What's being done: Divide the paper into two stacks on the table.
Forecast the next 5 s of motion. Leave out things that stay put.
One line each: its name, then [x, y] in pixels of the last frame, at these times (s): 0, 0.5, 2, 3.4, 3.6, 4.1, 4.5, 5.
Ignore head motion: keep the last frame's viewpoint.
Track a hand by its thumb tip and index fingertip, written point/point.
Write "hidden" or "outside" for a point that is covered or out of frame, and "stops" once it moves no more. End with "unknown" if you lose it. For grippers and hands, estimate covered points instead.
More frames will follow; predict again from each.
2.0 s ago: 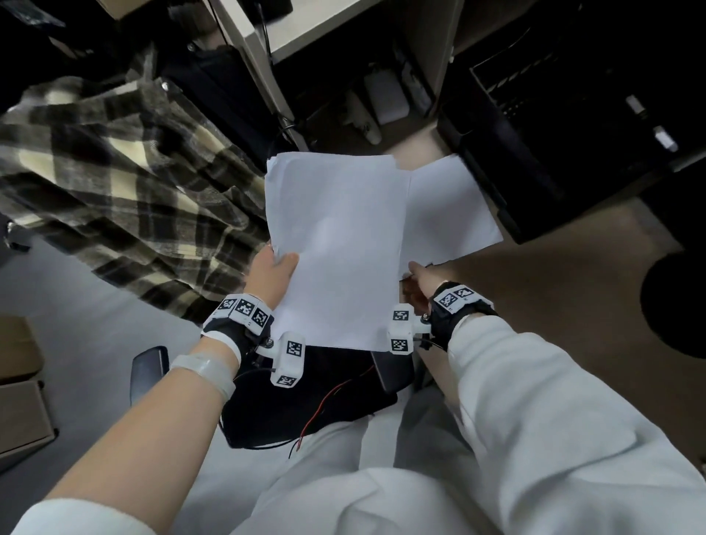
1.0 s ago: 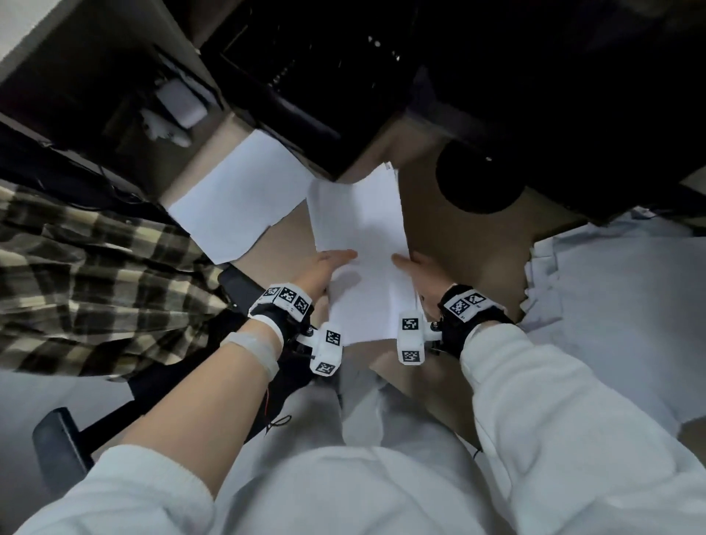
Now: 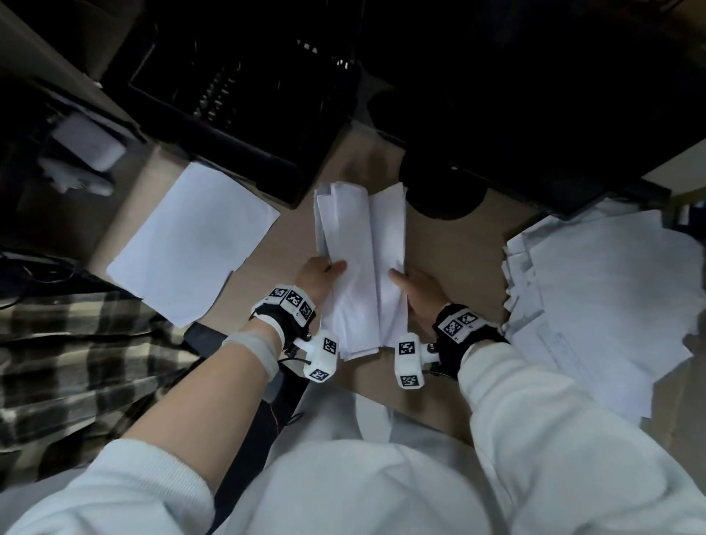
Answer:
bundle of white papers: [357, 268] [355, 266] [375, 273] [370, 263] [374, 258] [391, 260] stops
left hand: [345, 262]/[341, 271] [373, 272]/[356, 278] [361, 287]/[353, 291] [369, 270]/[368, 281] [370, 277]/[370, 281] [380, 285]/[370, 288] [370, 281]/[355, 301] [377, 276]/[380, 284]
right hand: [389, 270]/[388, 272] [366, 297]/[372, 267] [416, 305]/[415, 310] [377, 289]/[423, 249] [402, 285]/[421, 242] [416, 266]/[416, 291] [434, 289]/[443, 268] [414, 283]/[408, 267]

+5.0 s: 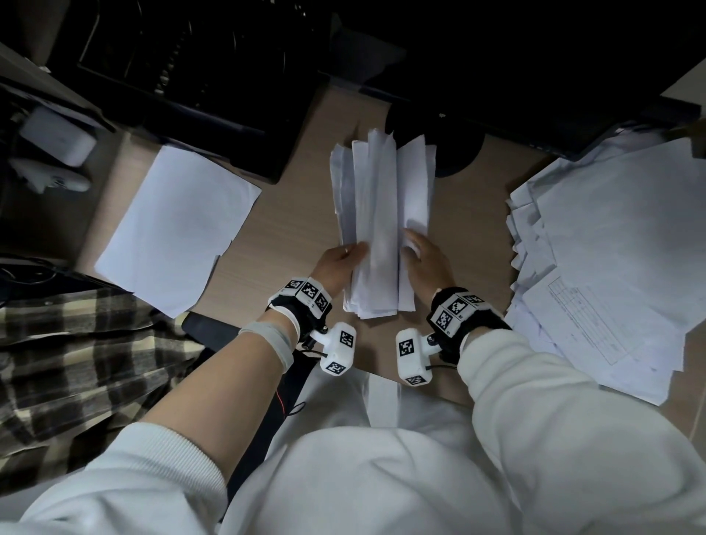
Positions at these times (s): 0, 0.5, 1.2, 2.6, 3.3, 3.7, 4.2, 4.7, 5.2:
bundle of white papers: [382, 225] [373, 221] [380, 223] [375, 231] [376, 226] [373, 221] [369, 215] [365, 220] [286, 247]
blank white sheet: hidden hidden hidden hidden hidden hidden hidden [421, 232] [375, 238]
left hand: [366, 244]/[371, 253] [378, 244]/[374, 255] [399, 245]/[385, 260] [370, 249]/[362, 277] [357, 257]/[346, 263] [372, 239]/[360, 253] [393, 233]/[370, 254] [361, 256]/[352, 262] [302, 286]/[293, 288]
right hand: [406, 247]/[400, 231] [392, 250]/[394, 262] [400, 257]/[409, 253] [372, 274]/[390, 243] [421, 251]/[419, 265] [388, 238]/[410, 259] [396, 228]/[384, 245] [416, 249]/[432, 243] [397, 275]/[406, 268]

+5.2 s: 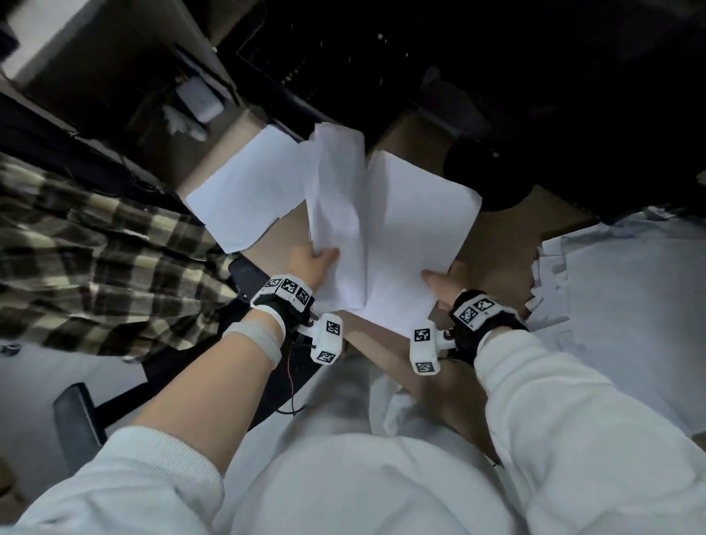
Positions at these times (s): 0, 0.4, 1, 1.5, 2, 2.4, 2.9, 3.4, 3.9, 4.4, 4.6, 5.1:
bundle of white papers: [336, 216] [262, 199] [200, 130] [198, 136] [308, 188] [376, 241] [400, 253] [393, 240] [387, 230] [306, 199] [301, 202] [380, 230]
blank white sheet: [410, 240] [329, 226] [276, 184] [267, 181] [250, 188] stops
sheet with printed text: hidden hidden hidden hidden hidden hidden hidden [435, 254] [433, 257] [364, 248] [364, 252] [335, 241]
left hand: [337, 249]/[330, 252] [261, 234]/[253, 244] [201, 171]/[200, 186] [202, 169]/[202, 193] [307, 208]/[299, 221] [368, 245]/[370, 267] [393, 273]/[390, 281] [382, 262]/[380, 266] [377, 253]/[371, 260] [290, 226]/[283, 239] [295, 229]/[287, 241] [372, 235]/[363, 254]
right hand: [418, 271]/[428, 272] [360, 248]/[355, 243] [289, 218]/[292, 215] [270, 219]/[271, 220] [322, 208]/[330, 208] [397, 275]/[396, 263] [406, 287]/[411, 287] [419, 258]/[439, 280] [430, 268]/[431, 277] [380, 281]/[385, 284] [364, 284]/[365, 295] [387, 255]/[398, 252]

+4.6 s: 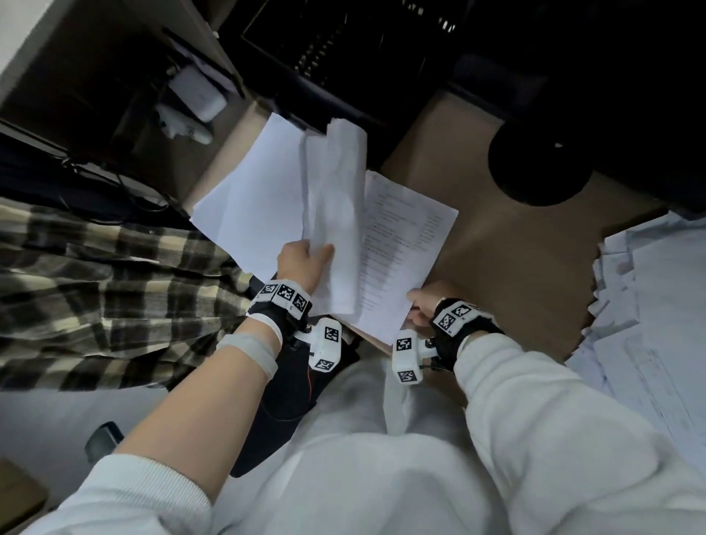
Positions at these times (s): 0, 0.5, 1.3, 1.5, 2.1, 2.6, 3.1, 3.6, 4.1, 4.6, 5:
bundle of white papers: [334, 216] [430, 244] [480, 288] [481, 280] [311, 215] [193, 161] [268, 162] [402, 198] [492, 259] [516, 279] [505, 289]
blank white sheet: hidden hidden [516, 295] [524, 296] [380, 229] [290, 183] [261, 197] stops
left hand: [330, 247]/[323, 262] [423, 252]/[413, 273] [489, 315]/[460, 302] [476, 305]/[459, 301] [315, 245]/[305, 255] [211, 203]/[208, 209] [278, 204]/[269, 216] [381, 212]/[388, 235] [484, 266]/[476, 277] [512, 281]/[508, 302] [515, 316]/[495, 319]
right hand: [407, 298]/[408, 308] [440, 272]/[450, 265] [520, 310]/[518, 318] [540, 318]/[538, 327] [408, 257]/[410, 272] [311, 229]/[311, 233] [313, 200]/[318, 219] [422, 223]/[422, 227] [500, 283]/[509, 264] [489, 331]/[513, 304] [492, 326]/[506, 318]

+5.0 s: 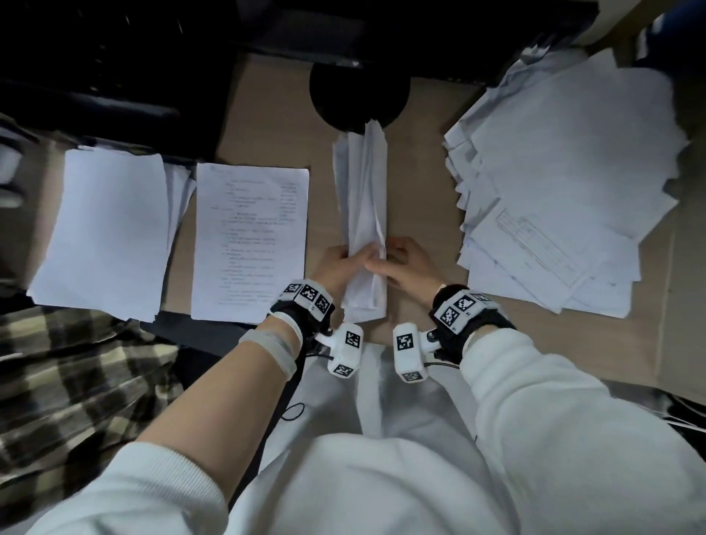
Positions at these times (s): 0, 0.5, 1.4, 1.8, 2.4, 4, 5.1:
bundle of white papers: [363, 221] [365, 231] [328, 221] [268, 216] [298, 228] [270, 149] [337, 227]
sheet with printed table: hidden hidden [416, 263] [376, 259] [333, 255] [388, 292] [403, 271]
left hand: [380, 242]/[373, 252] [373, 241]/[373, 253] [326, 247]/[326, 258] [277, 246]/[278, 260] [307, 252]/[291, 253] [291, 177]/[273, 189] [341, 244]/[327, 247]
right hand: [360, 261]/[381, 248] [385, 262]/[396, 262] [426, 263]/[427, 267] unknown

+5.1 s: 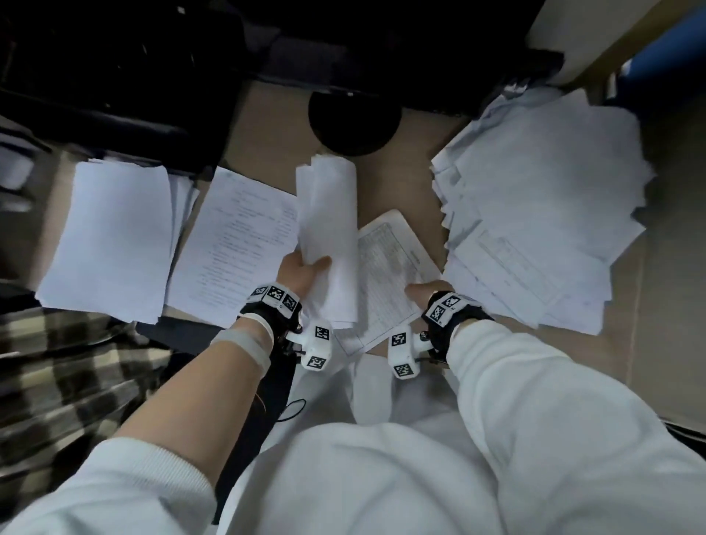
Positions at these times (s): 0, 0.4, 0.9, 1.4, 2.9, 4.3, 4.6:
bundle of white papers: [329, 239] [329, 248] [313, 230] [308, 194] [233, 253] [47, 222] [126, 196]
sheet with printed table: [381, 281] [361, 273] [325, 395] stops
blank white sheet: hidden hidden hidden hidden [300, 237] [103, 208] [49, 245]
left hand: [331, 255]/[319, 258] [330, 267]/[320, 269] [328, 259]/[319, 258] [304, 207]/[315, 228] [259, 293]/[254, 293] [91, 257]/[87, 267] [127, 222]/[141, 238]
right hand: [408, 291]/[420, 292] [385, 259]/[407, 237] [349, 240]/[360, 213] [354, 219]/[349, 185] [337, 243]/[346, 261] [138, 242]/[154, 238] [164, 216]/[165, 214]

